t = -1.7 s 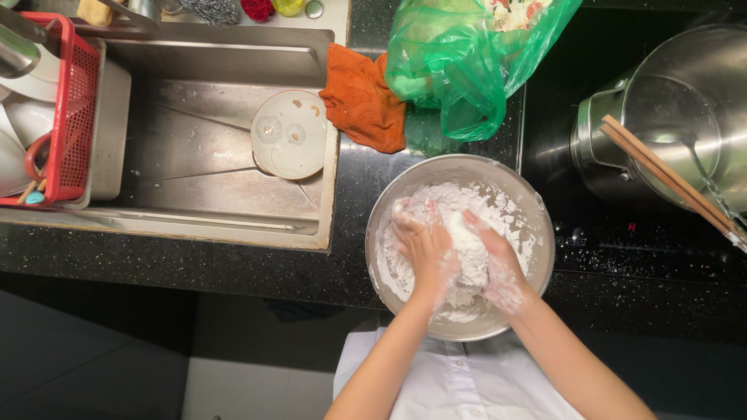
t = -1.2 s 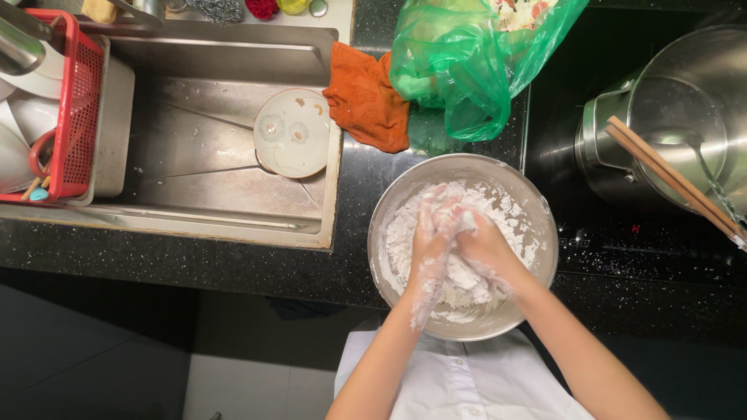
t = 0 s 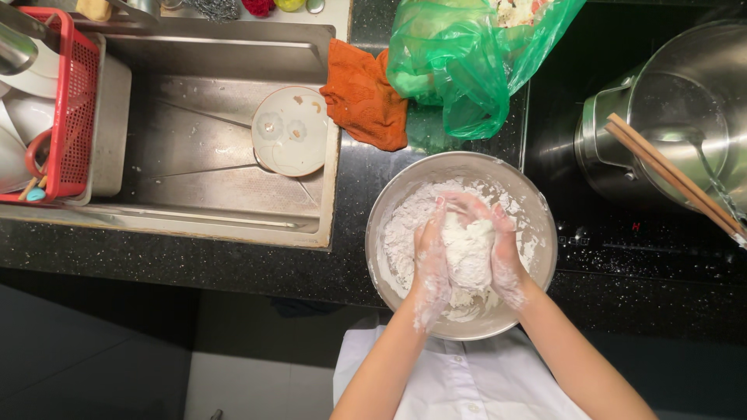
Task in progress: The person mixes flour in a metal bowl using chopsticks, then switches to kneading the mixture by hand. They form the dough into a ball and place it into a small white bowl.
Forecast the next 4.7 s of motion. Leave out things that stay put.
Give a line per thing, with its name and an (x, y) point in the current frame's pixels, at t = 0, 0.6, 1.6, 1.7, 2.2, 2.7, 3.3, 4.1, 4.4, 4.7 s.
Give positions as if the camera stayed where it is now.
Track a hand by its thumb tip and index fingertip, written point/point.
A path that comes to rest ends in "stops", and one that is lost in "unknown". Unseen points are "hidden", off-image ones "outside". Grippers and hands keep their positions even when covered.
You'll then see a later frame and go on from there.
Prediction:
white dough lump: (468, 251) (465, 252) (459, 242) (468, 248) (474, 257) (466, 256) (452, 245) (447, 241) stops
left hand: (438, 205)/(462, 208) (413, 212)/(408, 203) (437, 242)/(433, 220) (441, 223)/(448, 223) (454, 219)/(460, 220) (424, 216)/(434, 207) (436, 217)/(435, 227) (405, 210)/(412, 200) stops
right hand: (499, 205)/(446, 199) (463, 226)/(460, 216) (443, 238)/(473, 239) (450, 237)/(474, 250) (506, 208)/(442, 203) (472, 219)/(467, 229) (508, 243)/(476, 217) (471, 255)/(469, 204) (466, 264)/(467, 206) (459, 287)/(453, 204)

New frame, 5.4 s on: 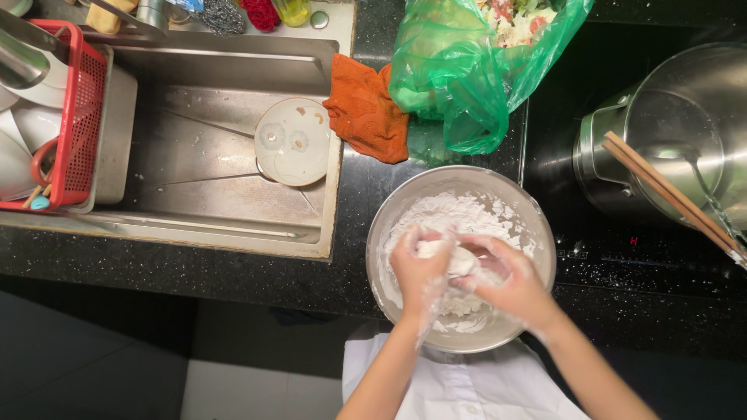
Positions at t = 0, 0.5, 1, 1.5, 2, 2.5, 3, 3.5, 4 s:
white dough lump: (453, 259) (471, 255) (475, 272) (477, 273) (464, 247) (464, 243) (464, 266) (470, 271) (478, 268)
left hand: (452, 228)/(441, 243) (440, 218)/(439, 241) (453, 229)/(459, 226) (425, 223)/(435, 219) (438, 223)/(433, 244) (440, 229)/(454, 234) (433, 216)/(442, 250) (422, 221)/(453, 216) (418, 221)/(421, 211)
right hand: (459, 285)/(460, 239) (455, 241)/(475, 256) (520, 224)/(456, 211) (470, 250)/(468, 244) (505, 263)/(495, 221) (444, 252)/(470, 212) (479, 245)/(465, 247) (506, 240)/(453, 226) (479, 243)/(482, 226)

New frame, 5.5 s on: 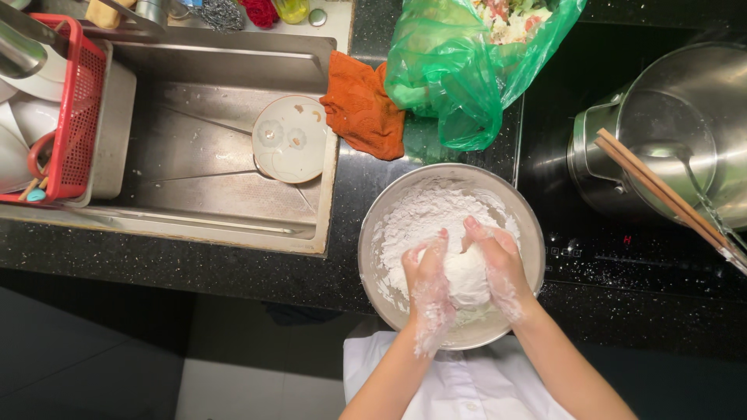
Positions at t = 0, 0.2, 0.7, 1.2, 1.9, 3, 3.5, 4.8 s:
white dough lump: (465, 276) (468, 274) (471, 271) (439, 242) (457, 263) (464, 252) (439, 245) (468, 302)
left hand: (438, 239)/(435, 243) (442, 235)/(463, 233) (435, 224)/(429, 211) (443, 256)/(426, 220) (425, 216)/(435, 223) (481, 263)/(459, 229) (417, 220)/(415, 206) (430, 245)/(402, 229)
right hand: (470, 221)/(466, 249) (489, 218)/(442, 226) (465, 245)/(460, 247) (489, 247)/(479, 201) (461, 240)/(455, 242) (470, 228)/(470, 232) (488, 271)/(479, 214) (473, 277)/(442, 267)

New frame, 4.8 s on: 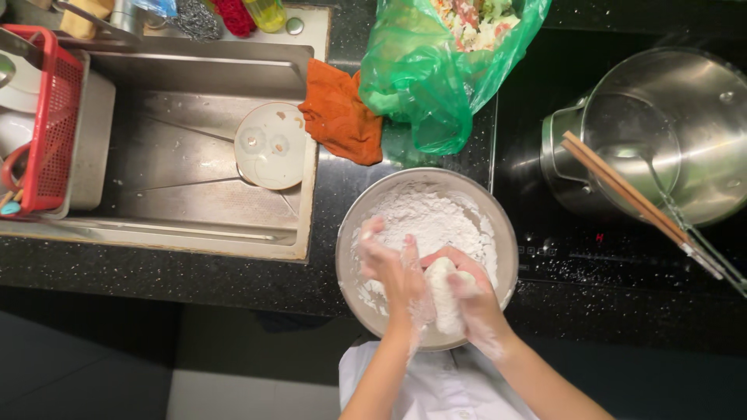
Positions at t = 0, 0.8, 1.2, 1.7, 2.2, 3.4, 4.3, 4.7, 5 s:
white dough lump: (446, 292) (436, 267) (443, 253) (445, 283) (461, 281) (447, 265) (470, 280) (464, 315) (340, 376)
left hand: (410, 240)/(383, 226) (413, 240)/(425, 252) (412, 255)/(417, 244) (413, 237)/(435, 262) (419, 229)/(392, 218) (432, 220)/(430, 238) (409, 239)/(415, 227) (425, 268)/(448, 251) (300, 377)/(318, 373)
right hand: (449, 266)/(422, 260) (449, 273)/(447, 246) (450, 237)/(459, 258) (451, 231)/(440, 253) (456, 248)/(450, 257) (455, 235)/(457, 239) (468, 242)/(471, 264) (459, 269)/(454, 277) (343, 331)/(344, 326)

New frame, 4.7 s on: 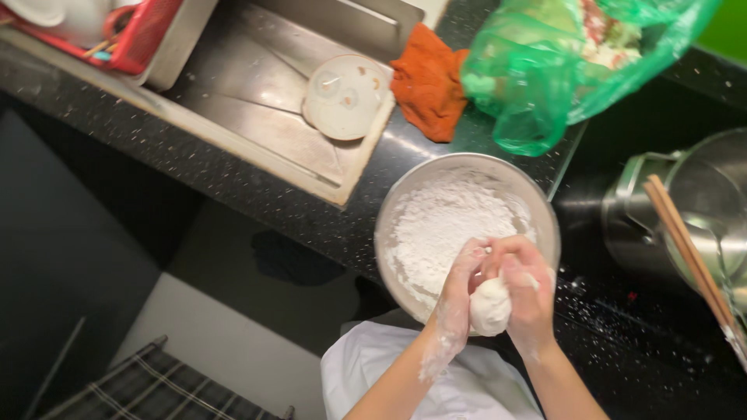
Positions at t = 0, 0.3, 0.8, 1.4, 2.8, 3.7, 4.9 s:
white dough lump: (490, 304) (351, 306) (106, 326) (34, 192) outside outside outside
white deep plate: (35, 9) (35, 9) (35, 9) (35, 9) (35, 9) outside outside
left hand: (471, 246)/(494, 243) (315, 287)/(328, 296) (73, 297)/(94, 315) outside outside outside outside
right hand: (511, 255)/(495, 266) (380, 260)/(372, 263) (92, 286)/(120, 308) (43, 139)/(59, 169) outside outside (11, 49)/(14, 13)

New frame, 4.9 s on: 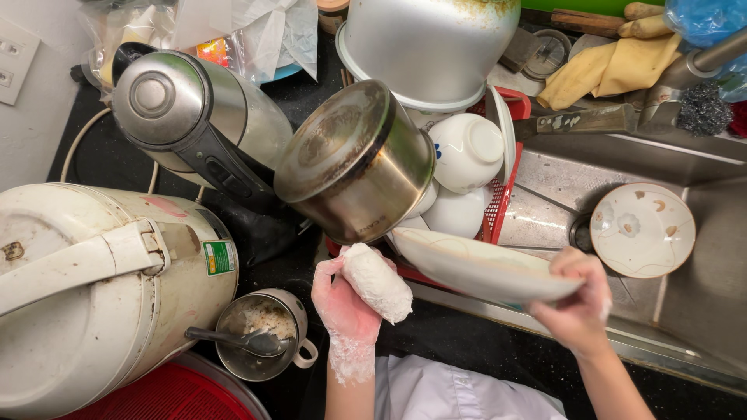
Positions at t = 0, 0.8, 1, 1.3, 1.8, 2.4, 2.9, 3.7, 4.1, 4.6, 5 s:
white dough lump: (377, 283) (360, 284) (352, 287) (350, 284) (353, 283) (377, 277) (384, 281) (378, 278) (378, 278) (384, 284) (391, 289)
white deep plate: (484, 266) (489, 254) (473, 248) (442, 248) (430, 224) stops
small white bowl with blue flower: (466, 152) (466, 152) (466, 152) (466, 152) (466, 152) (466, 152) (466, 152) (450, 154) (449, 160) (475, 163) (506, 169)
left hand: (335, 259)/(354, 247) (324, 254)/(354, 258) (318, 253)/(344, 256) (311, 249)/(344, 259) (318, 247)/(352, 262) (344, 240)/(379, 246) (349, 246)/(385, 254) (345, 245)/(382, 250) (347, 247)/(383, 251) (354, 251)/(386, 255) (362, 257)/(387, 254)
right hand: (527, 299)/(561, 277) (533, 285)/(559, 264) (519, 276)/(534, 233) (486, 274)/(499, 239) (450, 244)/(469, 211) (495, 207)/(501, 177) (465, 199)/(471, 148) (470, 205)/(473, 136) (471, 212)/(478, 142) (492, 217)/(515, 149) (532, 211)/(553, 159)

